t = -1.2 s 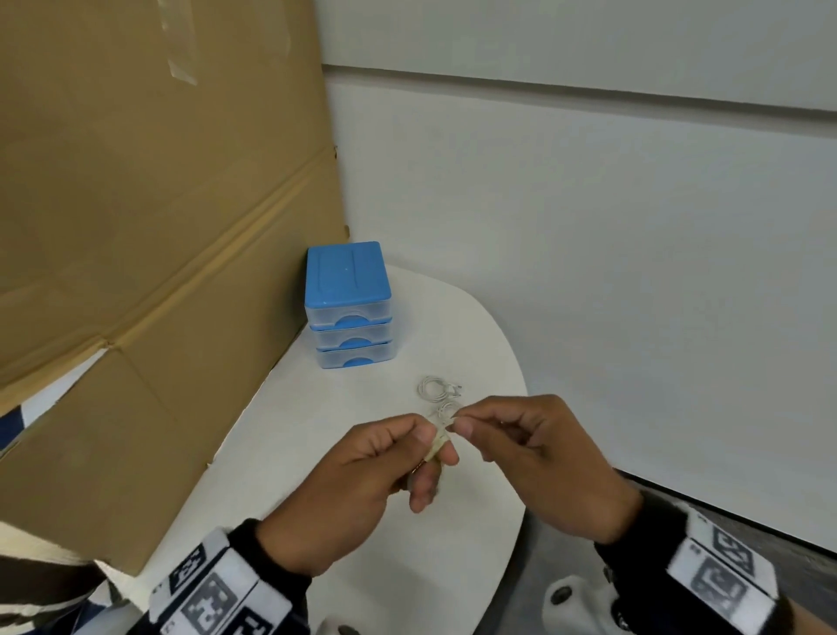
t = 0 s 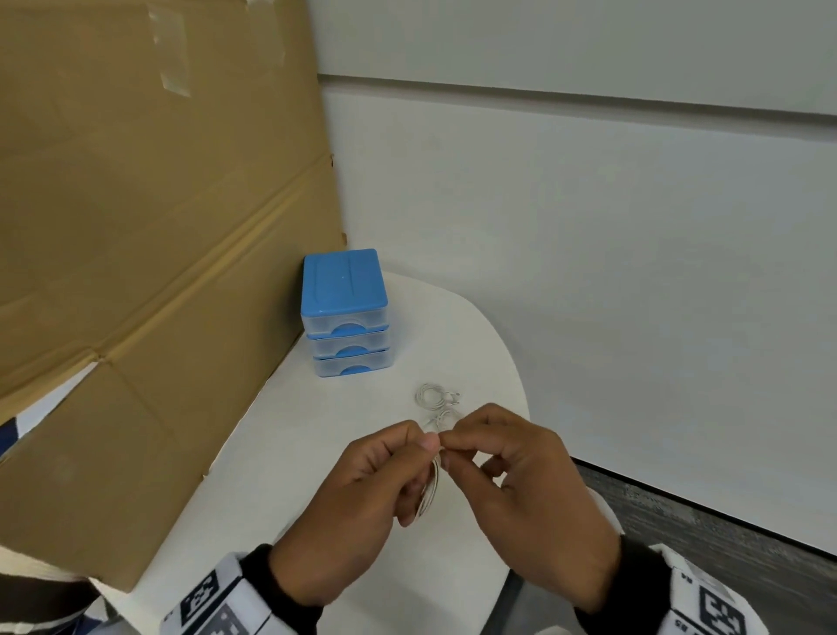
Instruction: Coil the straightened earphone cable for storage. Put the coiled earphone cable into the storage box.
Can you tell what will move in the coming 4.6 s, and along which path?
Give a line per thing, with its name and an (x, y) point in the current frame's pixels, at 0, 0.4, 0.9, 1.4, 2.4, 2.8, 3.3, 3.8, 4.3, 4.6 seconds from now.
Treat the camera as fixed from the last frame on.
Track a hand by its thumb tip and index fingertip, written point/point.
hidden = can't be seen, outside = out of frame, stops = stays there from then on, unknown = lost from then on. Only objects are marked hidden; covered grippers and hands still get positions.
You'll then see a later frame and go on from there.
white coiled earphone cable: (429, 479) (429, 486) (436, 475) (429, 460) (396, 345) (391, 329) (339, 329) (347, 343) (344, 318) hidden
clear top drawer with blue handle: (347, 322) (347, 322) (347, 322) (347, 322) (347, 322) (345, 321) (338, 353) (341, 355) (342, 342) (351, 323)
left hand: (433, 435)/(416, 489) (433, 443)/(440, 452) (426, 429)/(429, 479) (437, 437)/(451, 460) (385, 341)/(388, 337) (342, 307)/(358, 327) (360, 356)/(374, 370) (355, 360)/(372, 377) (353, 341)/(366, 354) (335, 318)/(356, 350)
right hand: (440, 452)/(419, 450) (436, 456)/(443, 464) (441, 468)/(424, 473) (430, 459)/(436, 461) (402, 330)/(396, 337) (396, 310)/(395, 326) (354, 309)/(344, 321) (369, 328)/(366, 330) (355, 317)/(352, 316) (417, 312)/(395, 298)

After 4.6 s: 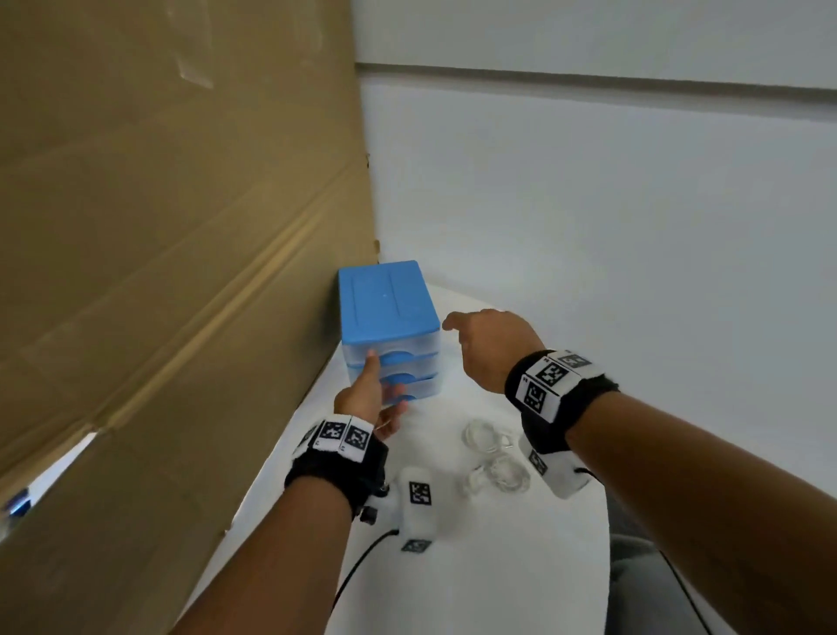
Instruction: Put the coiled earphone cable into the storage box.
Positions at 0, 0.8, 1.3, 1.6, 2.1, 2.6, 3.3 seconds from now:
white coiled earphones: (483, 436) (476, 438) (461, 386) (387, 392) (393, 379) hidden hidden
white coiled earphones: (504, 475) (504, 475) (504, 475) (504, 475) (504, 475) (491, 469) (405, 414)
clear middle drawer with blue handle: (399, 372) (397, 380) (396, 395) (387, 415) (395, 391) (387, 372) (387, 372)
clear bottom drawer with blue handle: (409, 390) hidden hidden hidden hidden (399, 390) (398, 436)
left hand: (376, 347)/(398, 382) (398, 365)/(419, 383) (395, 395)/(418, 409) (405, 422)/(429, 437) (400, 402)/(414, 414) (398, 367)/(411, 392) (404, 452)/(414, 475)
right hand: (473, 343)/(445, 324) (489, 422)/(493, 426) (474, 375)/(472, 370) (401, 376)/(398, 374) (445, 377)/(447, 385) (494, 461)/(484, 449) (411, 400)/(412, 396)

